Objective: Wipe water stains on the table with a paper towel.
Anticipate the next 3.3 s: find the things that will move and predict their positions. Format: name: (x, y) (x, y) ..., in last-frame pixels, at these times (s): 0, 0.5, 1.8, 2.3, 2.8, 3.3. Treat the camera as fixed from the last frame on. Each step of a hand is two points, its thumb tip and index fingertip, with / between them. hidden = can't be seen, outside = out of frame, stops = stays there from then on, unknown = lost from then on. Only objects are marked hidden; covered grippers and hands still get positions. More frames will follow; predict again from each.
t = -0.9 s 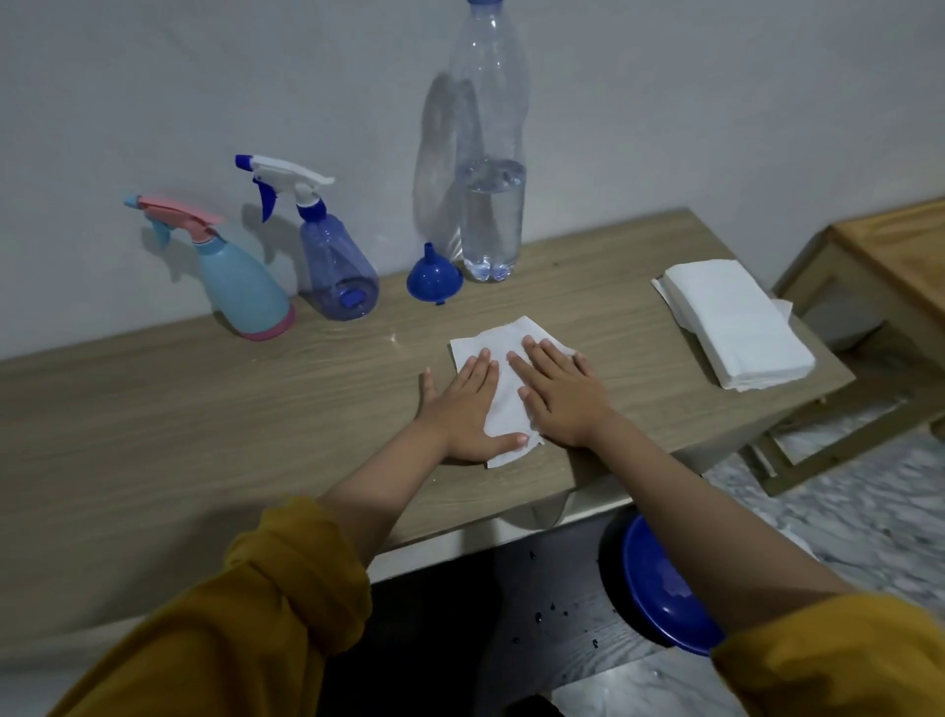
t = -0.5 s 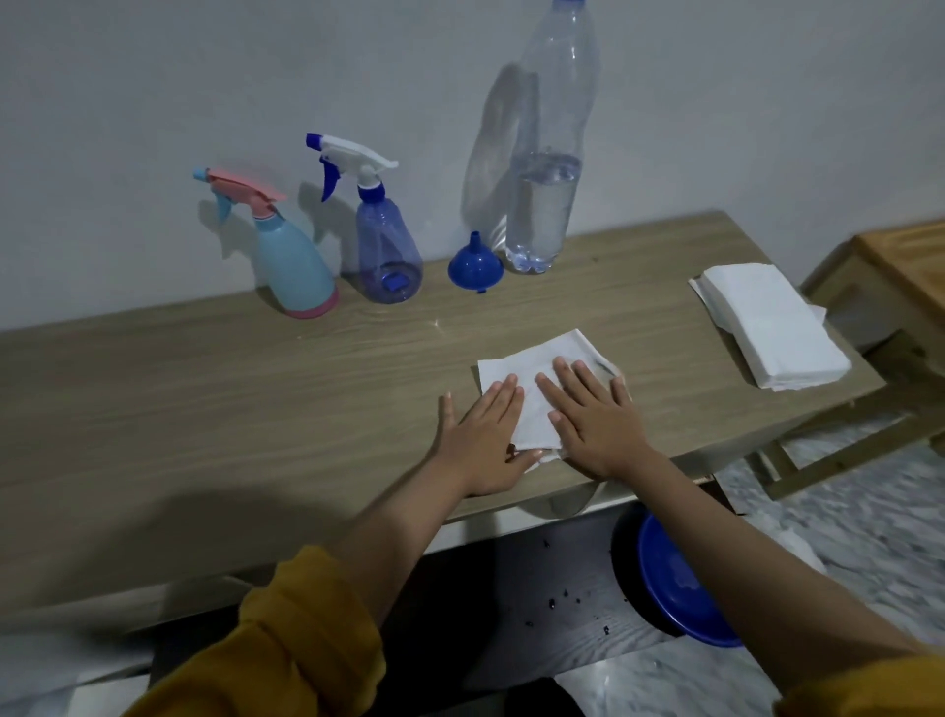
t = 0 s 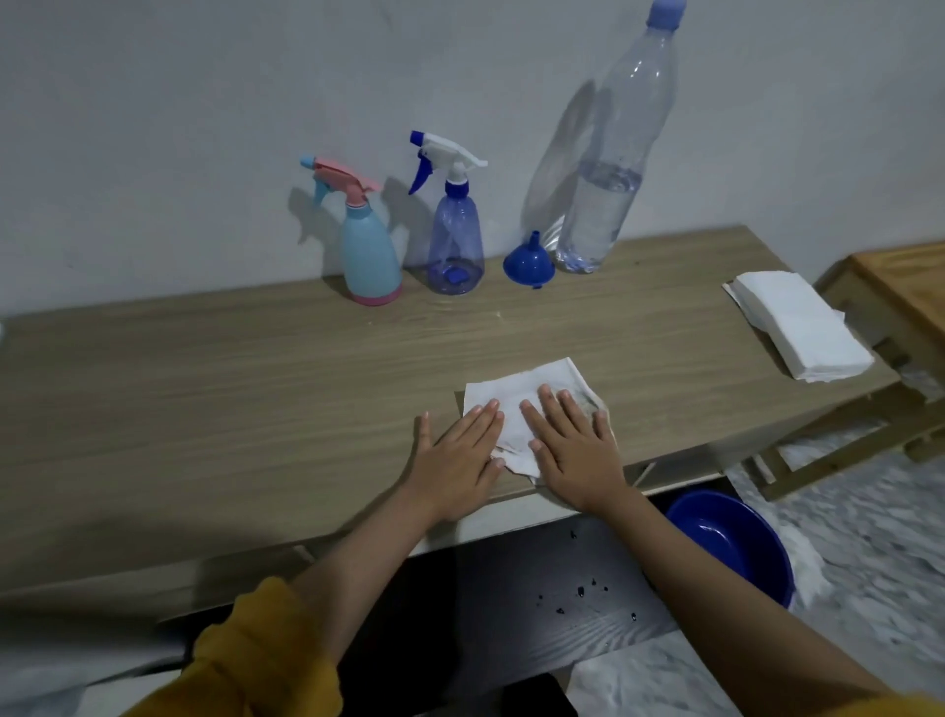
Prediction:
white paper towel: (524, 412) (409, 432) (429, 518) (832, 609) outside outside
left hand: (502, 453)/(500, 406) (379, 475)/(382, 425) (400, 508)/(414, 501) (818, 584)/(827, 588) outside (941, 576)/(943, 574)
right hand: (537, 437)/(528, 398) (415, 457)/(421, 428) (455, 502)/(456, 482) (859, 617)/(861, 605) outside outside

